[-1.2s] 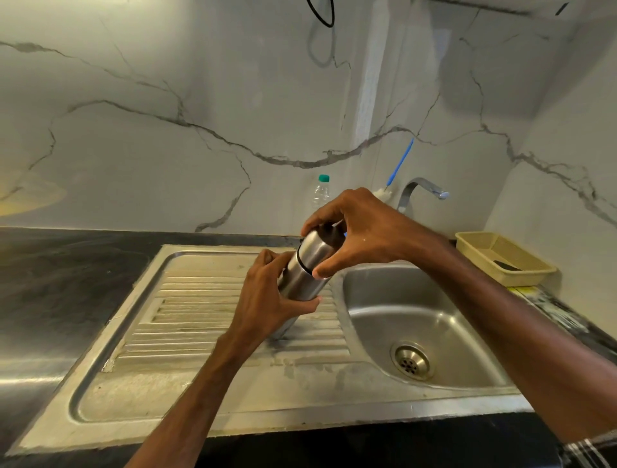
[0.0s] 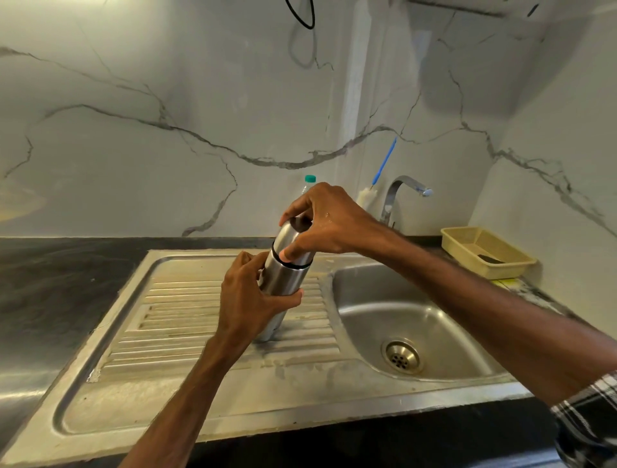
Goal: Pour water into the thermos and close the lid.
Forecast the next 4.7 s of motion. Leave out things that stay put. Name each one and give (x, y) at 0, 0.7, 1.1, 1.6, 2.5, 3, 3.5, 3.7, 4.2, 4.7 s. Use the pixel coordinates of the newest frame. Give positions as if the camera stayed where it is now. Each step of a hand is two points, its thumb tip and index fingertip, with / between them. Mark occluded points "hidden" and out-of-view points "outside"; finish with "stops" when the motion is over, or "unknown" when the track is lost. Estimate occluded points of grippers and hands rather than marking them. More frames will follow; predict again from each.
stainless steel thermos: (278, 291) (276, 289) (272, 287) (276, 289) (272, 289) (269, 289) (262, 283) (261, 281) (264, 221) (232, 249)
steel thermos cup lid: (294, 241) (292, 239) (287, 235) (291, 241) (285, 238) (280, 235) (264, 228) (265, 226) (266, 169) (232, 196)
left hand: (303, 293)/(276, 261) (300, 289)/(268, 262) (298, 286)/(267, 259) (299, 289)/(268, 260) (297, 289)/(266, 259) (295, 285)/(263, 265) (283, 281)/(253, 255) (283, 278)/(258, 247) (249, 229)/(247, 216) (220, 248)/(211, 239)
right hand: (283, 245)/(282, 221) (289, 255)/(284, 222) (276, 256)/(273, 219) (265, 246)/(285, 227) (280, 251)/(269, 221) (267, 243)/(270, 211) (248, 307)/(258, 267) (249, 297)/(263, 261) (248, 228)/(266, 206) (216, 260)/(233, 233)

